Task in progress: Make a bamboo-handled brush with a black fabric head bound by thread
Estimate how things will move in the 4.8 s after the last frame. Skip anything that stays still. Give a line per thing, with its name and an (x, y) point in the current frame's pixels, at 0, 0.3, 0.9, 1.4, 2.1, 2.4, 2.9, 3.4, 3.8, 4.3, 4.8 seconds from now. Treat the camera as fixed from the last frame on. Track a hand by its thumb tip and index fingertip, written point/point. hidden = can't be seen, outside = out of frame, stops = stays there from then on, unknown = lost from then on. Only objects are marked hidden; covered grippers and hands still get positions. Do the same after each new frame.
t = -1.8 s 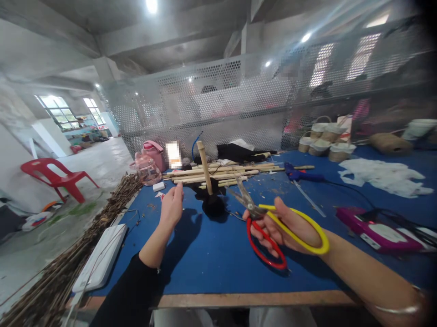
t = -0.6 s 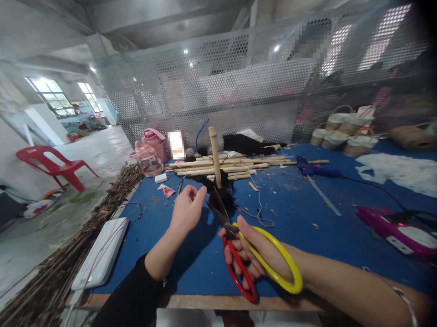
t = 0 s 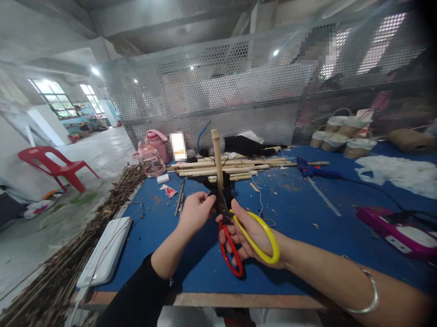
scissors with red and yellow handles: (234, 224) (235, 223) (238, 231) (237, 224) (240, 222) (240, 221) (241, 220) (240, 219) (241, 219) (243, 222) (242, 223)
bamboo brush with black fabric head: (221, 184) (222, 184) (220, 185) (224, 185) (225, 186) (223, 186) (235, 188) (239, 191) (239, 191) (234, 189) (236, 189)
left hand: (215, 195)/(211, 207) (216, 197)/(213, 209) (214, 188)/(209, 190) (213, 191)/(212, 194) (218, 194)/(215, 200) (215, 192)/(211, 197) (219, 194)/(216, 200) (227, 198)/(222, 205) (228, 200)/(223, 206) stops
right hand: (231, 199)/(216, 219) (240, 199)/(220, 219) (233, 208)/(222, 225) (236, 201)/(220, 219) (239, 201)/(225, 223) (235, 204)/(227, 223) (250, 196)/(227, 223) (250, 196)/(228, 224) (247, 196)/(228, 225) (239, 201)/(231, 228) (238, 202)/(244, 235)

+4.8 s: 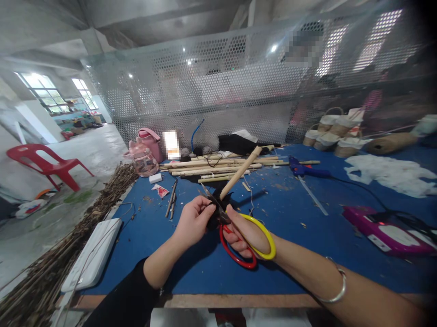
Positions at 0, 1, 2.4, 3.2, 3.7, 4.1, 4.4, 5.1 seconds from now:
scissors with red and yellow handles: (230, 223) (230, 216) (274, 179) (285, 178) (249, 200) (247, 201) (240, 196) (256, 192)
bamboo brush with black fabric head: (225, 190) (233, 193) (234, 198) (225, 179) (218, 181) (225, 181) (213, 192) (207, 192)
black fabric scrap: hidden hidden (114, 163) (132, 213) stops
left hand: (216, 204)/(212, 210) (212, 199)/(207, 206) (127, 176)/(89, 176) (215, 192)/(211, 187) (211, 205)/(215, 191) (210, 194)/(208, 191) (210, 187)/(212, 192) (203, 189)/(200, 196)
right hand: (227, 202)/(232, 236) (244, 194)/(219, 219) (294, 161)/(262, 173) (297, 164)/(272, 170) (234, 210)/(237, 189) (228, 210)/(238, 187) (235, 205)/(235, 187) (241, 193)/(245, 182)

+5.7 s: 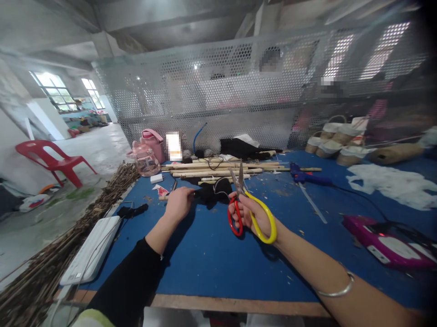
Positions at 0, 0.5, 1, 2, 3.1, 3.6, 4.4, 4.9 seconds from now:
scissors with red and yellow handles: (243, 200) (246, 199) (252, 195) (250, 196) (242, 200) (243, 206) (243, 229) (238, 219)
bamboo brush with black fabric head: (206, 194) (214, 202) (211, 200) (212, 199) (212, 198) (210, 200) (214, 199) (215, 198)
left hand: (191, 197)/(197, 197) (204, 204)/(207, 208) (203, 205)/(204, 204) (208, 205)/(205, 196) (202, 199)/(203, 203) (204, 200)/(202, 191) (210, 200)/(214, 200) (212, 202)/(216, 202)
right hand: (238, 194)/(232, 197) (247, 187)/(235, 195) (242, 197)/(238, 198) (244, 187)/(239, 202) (238, 190)/(234, 207) (245, 190)/(237, 215) (240, 208)/(241, 250) (236, 197)/(235, 235)

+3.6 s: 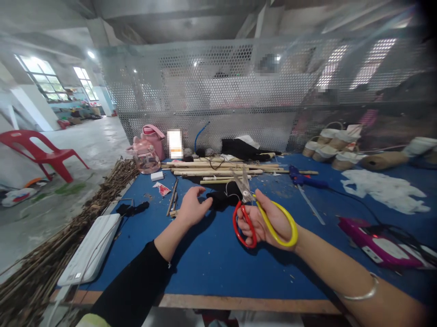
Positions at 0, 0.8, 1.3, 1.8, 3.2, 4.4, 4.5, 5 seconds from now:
scissors with red and yellow handles: (251, 207) (250, 229) (244, 219) (248, 225) (270, 222) (264, 205) (266, 202) (260, 202)
bamboo brush with black fabric head: (215, 200) (219, 199) (220, 198) (220, 200) (214, 200) (219, 201) (220, 201) (223, 206)
left hand: (208, 199)/(205, 190) (215, 199)/(218, 200) (217, 202)/(220, 202) (217, 203)/(220, 203) (206, 194)/(205, 188) (205, 202)/(211, 199) (206, 203)/(212, 201) (209, 206)/(212, 204)
right hand: (253, 191)/(244, 216) (246, 209)/(248, 250) (241, 198)/(241, 235) (240, 206)/(249, 236) (277, 204)/(271, 246) (249, 202)/(256, 201) (251, 200)/(257, 198) (246, 201)/(253, 195)

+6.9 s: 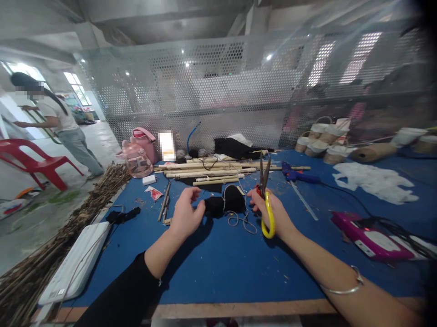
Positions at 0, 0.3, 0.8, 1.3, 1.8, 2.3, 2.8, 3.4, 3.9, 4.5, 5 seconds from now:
scissors with red and yellow handles: (265, 200) (263, 200) (265, 241) (254, 247) (239, 233) (236, 229) (234, 228) (231, 227) (230, 227) (235, 232) (232, 230)
left hand: (200, 202)/(200, 192) (209, 210)/(214, 197) (206, 211)/(211, 193) (207, 205)/(212, 196) (208, 206)/(213, 204) (208, 208)/(213, 207) (212, 211)/(214, 211) (211, 211)/(214, 211) (210, 211)/(213, 211) (206, 208)/(209, 207) (210, 212)/(213, 212)
right hand: (251, 193)/(250, 197) (264, 188)/(249, 206) (263, 219)/(256, 264) (246, 231)/(248, 275) (232, 213)/(234, 253) (231, 206)/(235, 242) (230, 202)/(232, 242) (225, 203)/(229, 239) (225, 201)/(228, 239) (229, 207)/(229, 246) (225, 204)/(226, 248)

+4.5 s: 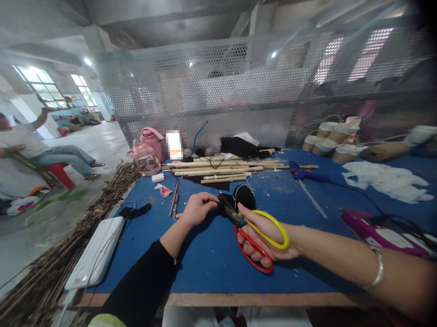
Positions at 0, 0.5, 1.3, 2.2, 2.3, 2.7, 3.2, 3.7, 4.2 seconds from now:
left hand: (216, 205)/(219, 204) (220, 209)/(223, 208) (219, 209)/(222, 208) (219, 210)/(221, 209) (219, 210)/(221, 209) (213, 192)/(212, 205) (221, 204)/(217, 216) (222, 209)/(221, 217) (223, 211)/(223, 219)

